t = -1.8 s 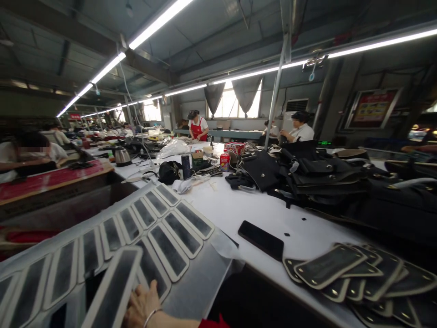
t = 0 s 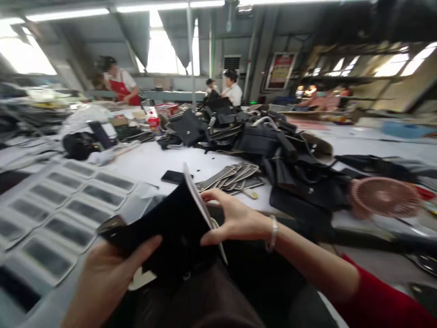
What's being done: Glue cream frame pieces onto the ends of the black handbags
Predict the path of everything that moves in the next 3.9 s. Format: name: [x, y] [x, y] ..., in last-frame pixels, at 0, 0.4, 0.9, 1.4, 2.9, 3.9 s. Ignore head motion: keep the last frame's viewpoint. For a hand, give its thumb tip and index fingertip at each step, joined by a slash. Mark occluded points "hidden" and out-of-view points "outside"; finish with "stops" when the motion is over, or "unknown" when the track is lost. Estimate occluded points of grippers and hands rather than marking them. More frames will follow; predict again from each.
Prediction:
black handbag with cream-edged base: [198, 269] [198, 269] [186, 264] [189, 269] [206, 256] [204, 259]
cream-framed panel with dark center: [198, 205] [178, 207] [175, 223] [164, 249] [171, 246] [174, 247]
right hand: [197, 247]/[194, 202] [185, 232]/[178, 198] [190, 233]/[173, 206] [182, 253]/[156, 231] [156, 266]/[142, 267] [157, 259]/[145, 262]

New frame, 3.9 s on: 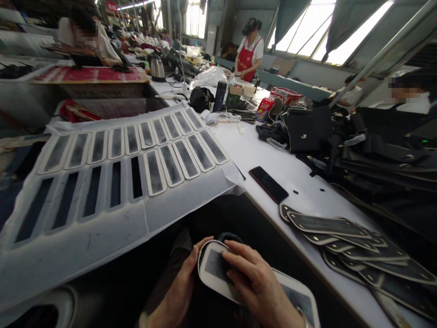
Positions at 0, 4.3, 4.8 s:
black handbag with cream-edged base: [249, 292] [221, 266] [232, 297]
cream-framed panel with dark center: [258, 283] [259, 282] [268, 294]
left hand: [194, 244]/[211, 239] [302, 318]/[309, 319] [316, 285]/[330, 285]
right hand: [232, 271]/[218, 257] [320, 295]/[298, 289] [321, 318]/[307, 307]

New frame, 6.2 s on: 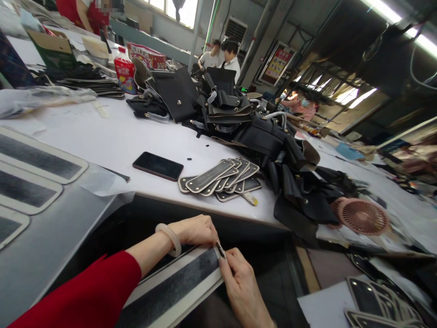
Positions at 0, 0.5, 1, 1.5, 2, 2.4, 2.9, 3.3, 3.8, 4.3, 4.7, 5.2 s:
black handbag with cream-edged base: [178, 296] [170, 292] [175, 294] [178, 291] [178, 289] [178, 285] [167, 291] [155, 298] [165, 304] [161, 310] [154, 320] outside
cream-framed panel with dark center: [171, 290] [161, 293] [168, 292] [172, 289] [171, 288] [172, 284] [159, 293] [153, 304] [167, 293] [156, 308] [148, 318] outside
left hand: [212, 245]/[220, 251] [198, 255]/[207, 238] [208, 242]/[214, 241] [209, 242]/[223, 242] [210, 244]/[226, 249] [207, 243]/[221, 254] [200, 239]/[217, 224] [96, 265]/[115, 250] outside/[102, 309] outside/[104, 315] outside/[96, 313] unknown
right hand: [221, 255]/[216, 274] [213, 239]/[207, 238] [218, 257]/[212, 253] [221, 258]/[214, 249] [223, 266]/[220, 247] [217, 265]/[213, 248] [217, 249]/[217, 260] [210, 248]/[219, 244] [203, 257]/[212, 258] outside outside outside

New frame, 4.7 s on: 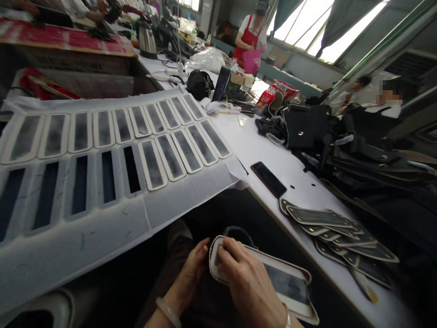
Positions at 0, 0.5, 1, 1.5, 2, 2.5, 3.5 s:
black handbag with cream-edged base: [259, 282] [260, 285] [263, 283] [264, 281] [268, 282] [269, 284] [275, 287]
cream-framed panel with dark center: [262, 276] [263, 279] [267, 276] [269, 274] [270, 274] [270, 276] [278, 280]
right hand: [224, 265]/[213, 259] [226, 265]/[213, 259] [228, 264]/[217, 260] [222, 266]/[219, 253] [221, 264]/[219, 253] [221, 267]/[219, 256] [231, 268]/[228, 248]

